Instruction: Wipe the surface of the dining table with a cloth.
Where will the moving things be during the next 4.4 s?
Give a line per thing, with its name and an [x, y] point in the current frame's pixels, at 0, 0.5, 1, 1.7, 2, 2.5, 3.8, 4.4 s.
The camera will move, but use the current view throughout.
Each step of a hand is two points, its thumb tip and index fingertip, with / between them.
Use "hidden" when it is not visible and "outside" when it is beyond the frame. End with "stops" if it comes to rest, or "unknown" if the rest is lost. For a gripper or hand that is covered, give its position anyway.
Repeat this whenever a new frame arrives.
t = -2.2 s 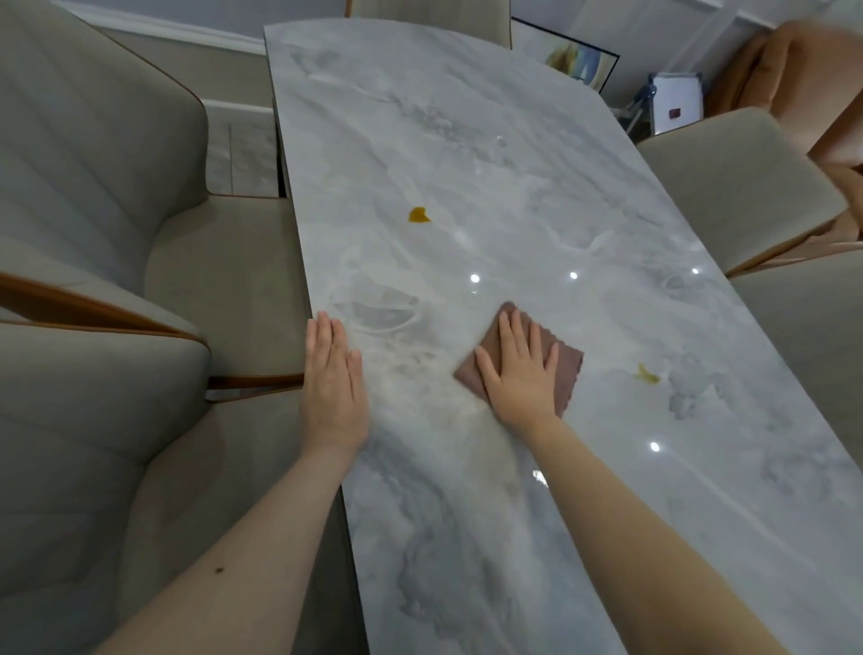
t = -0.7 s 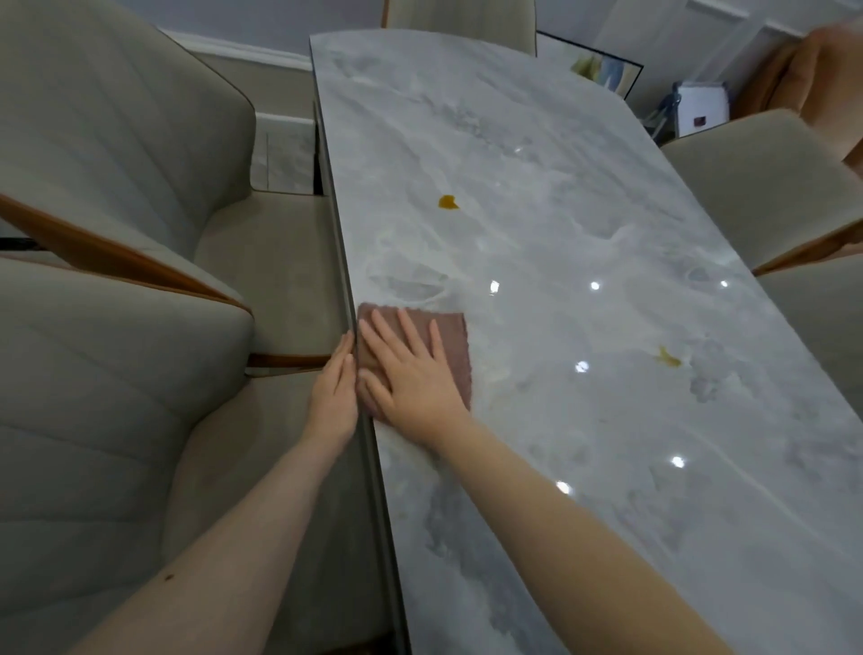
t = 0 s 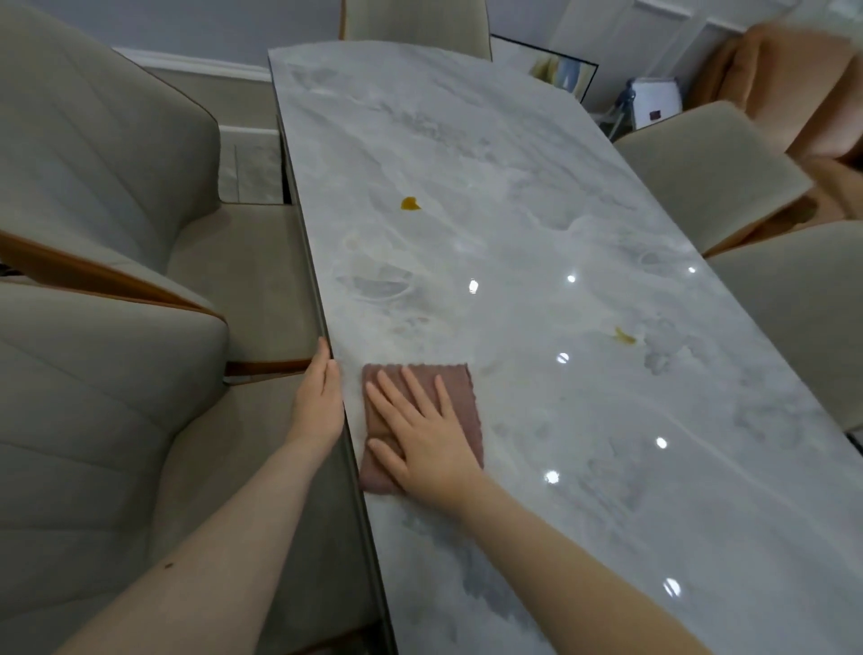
mauve cleaning cloth: [421, 427] [528, 409] [526, 385] [438, 274] [381, 358] [529, 404] [600, 359] [587, 320]
left hand: [330, 356]/[324, 335] [349, 369]/[326, 345] [343, 352]/[325, 326] [321, 341]/[320, 321] [327, 342]/[322, 319] [460, 379]/[449, 344] [577, 363]/[547, 293] [560, 348]/[534, 296]
right hand: [371, 438]/[368, 382] [548, 365]/[526, 354] [515, 389]/[517, 356] [420, 281]/[428, 255] [368, 382]/[363, 347] [519, 421]/[519, 389] [588, 376]/[583, 347] [579, 335]/[571, 305]

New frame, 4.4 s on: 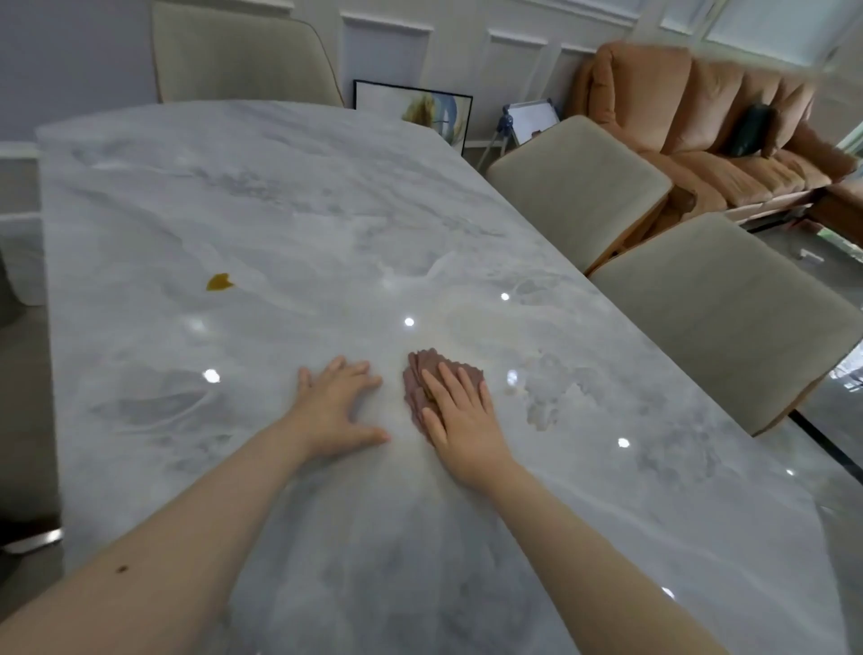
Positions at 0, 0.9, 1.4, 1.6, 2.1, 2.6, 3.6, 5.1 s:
mauve cleaning cloth: [441, 385] [267, 263] [285, 271] [206, 267] [236, 281] [220, 297] [218, 263] outside
left hand: [398, 437]/[380, 367] [207, 341]/[123, 263] [202, 340]/[120, 262] [201, 342]/[120, 261] [189, 357]/[123, 262] [145, 391]/[48, 304] [124, 381]/[27, 304] outside
right hand: [428, 409]/[426, 368] [242, 273]/[258, 247] [266, 281]/[275, 257] [187, 284]/[190, 257] [218, 298]/[222, 269] [194, 313]/[207, 285] [194, 275]/[206, 250] outside

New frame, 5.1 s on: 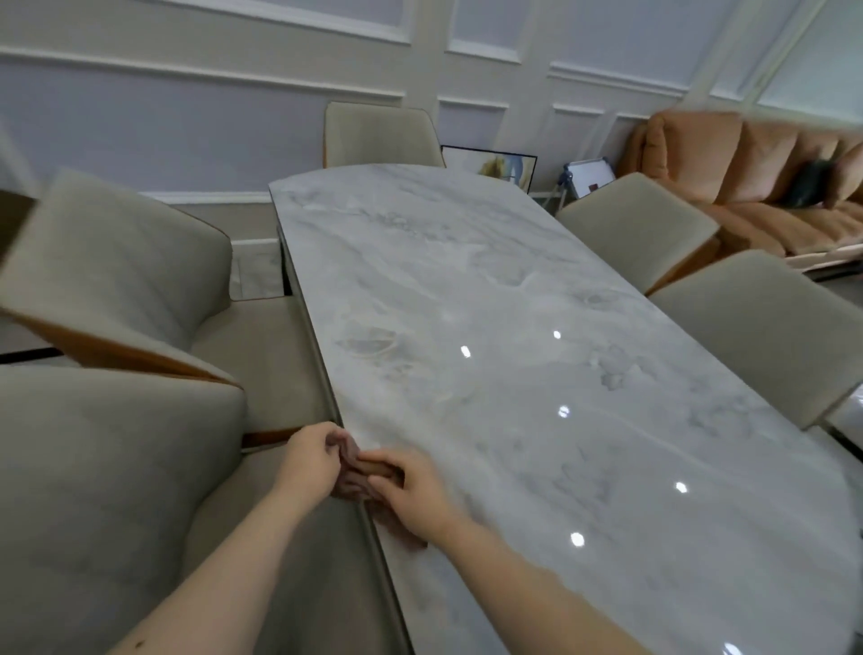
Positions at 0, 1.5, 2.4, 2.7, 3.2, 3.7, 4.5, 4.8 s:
mauve cleaning cloth: [367, 479] hidden outside outside outside outside outside outside

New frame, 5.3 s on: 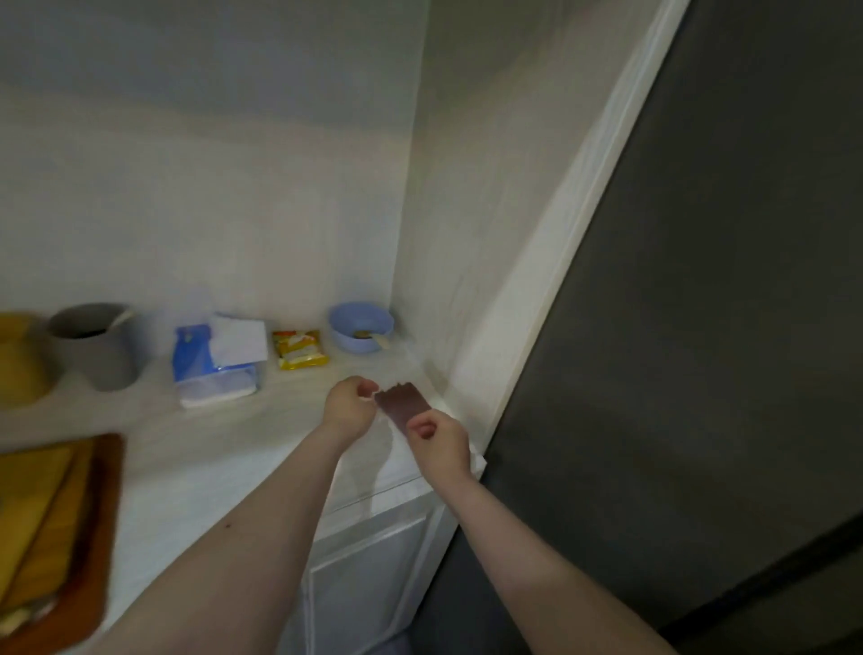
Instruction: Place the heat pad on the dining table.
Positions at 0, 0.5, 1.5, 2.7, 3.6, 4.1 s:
stack of bamboo heat pads: [24, 520] [24, 520] outside outside hidden hidden
brown slotted heat pad: [78, 554] [78, 554] [26, 563] [71, 638] hidden hidden
left hand: [367, 403]/[370, 393] [46, 499]/[44, 480] outside outside unknown
right hand: [414, 434]/[406, 432] [157, 516]/[155, 506] outside/[97, 485] [46, 601]/[104, 517] unknown

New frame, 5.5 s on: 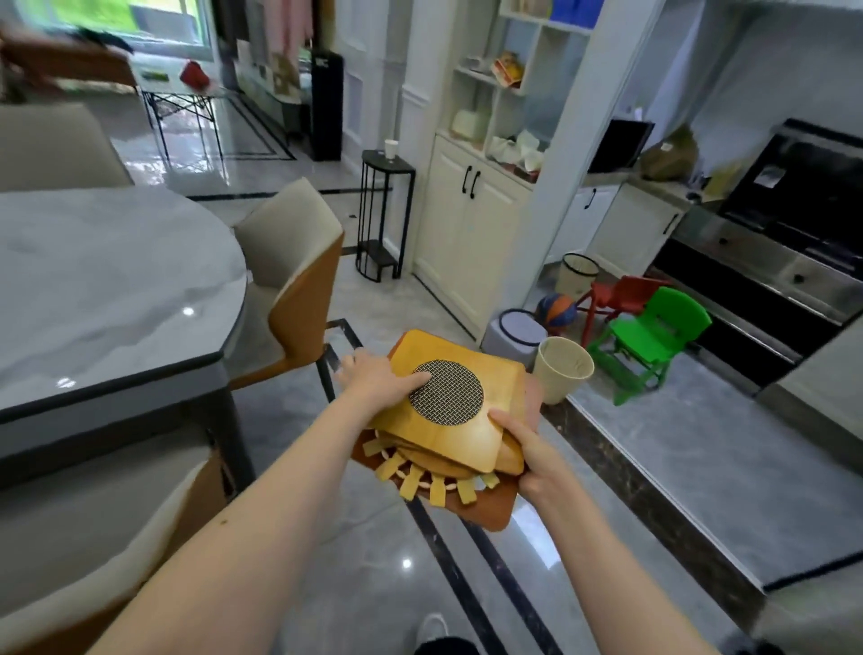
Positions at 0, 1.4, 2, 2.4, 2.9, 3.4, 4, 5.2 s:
stack of bamboo heat pads: [445, 394] [330, 173] [288, 151] [226, 167] [194, 216] [157, 244] [162, 252] [160, 214]
brown slotted heat pad: [445, 446] [346, 197] [309, 164] [254, 176] [214, 217] [186, 246] [182, 254] [203, 215]
left hand: [431, 368]/[379, 366] [320, 159]/[296, 175] [281, 140]/[257, 164] [224, 158]/[212, 186] [195, 200]/[192, 233] [163, 225]/[162, 258] [164, 241]/[167, 262] [169, 211]/[167, 225]
right hand: [484, 414]/[485, 409] [354, 171]/[351, 176] [309, 141]/[300, 152] [242, 150]/[231, 167] [189, 191]/[184, 218] [146, 219]/[160, 228] [165, 230]/[146, 231] [144, 179]/[145, 201]

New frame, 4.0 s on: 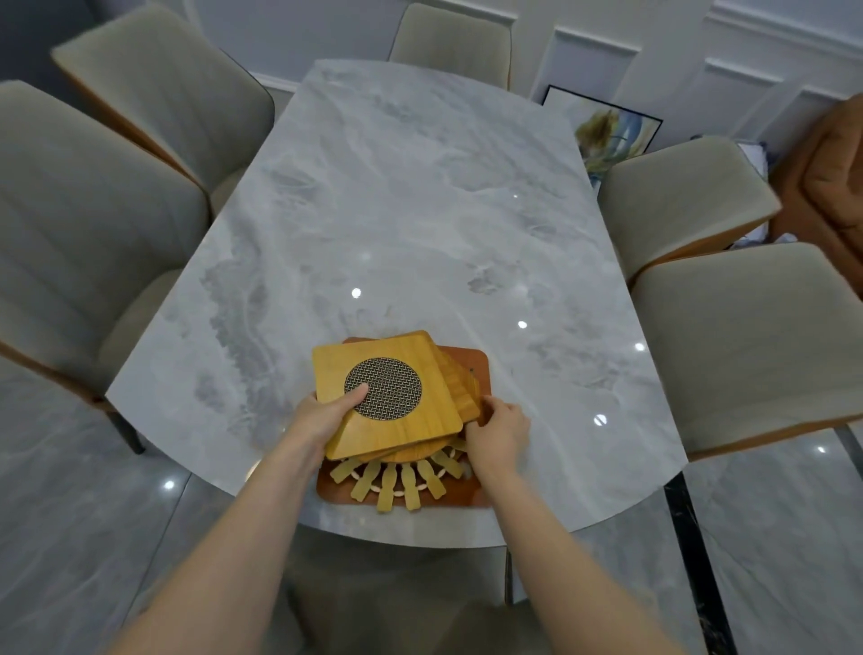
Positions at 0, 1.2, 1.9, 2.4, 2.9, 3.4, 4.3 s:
stack of bamboo heat pads: [384, 390] [380, 369] [330, 367] [333, 365] [393, 386] [726, 508] outside
brown slotted heat pad: [407, 429] [407, 460] [411, 431] [409, 431] [416, 464] [416, 464] hidden
left hand: [371, 384]/[353, 389] [362, 376]/[353, 375] [320, 375]/[306, 369] [322, 374]/[308, 369] [380, 392]/[370, 378] [710, 513]/[698, 497] outside
right hand: [474, 418]/[483, 395] [497, 364]/[464, 369] [402, 486]/[419, 429] [400, 486]/[418, 430] [524, 430]/[484, 431] outside/[830, 564] outside

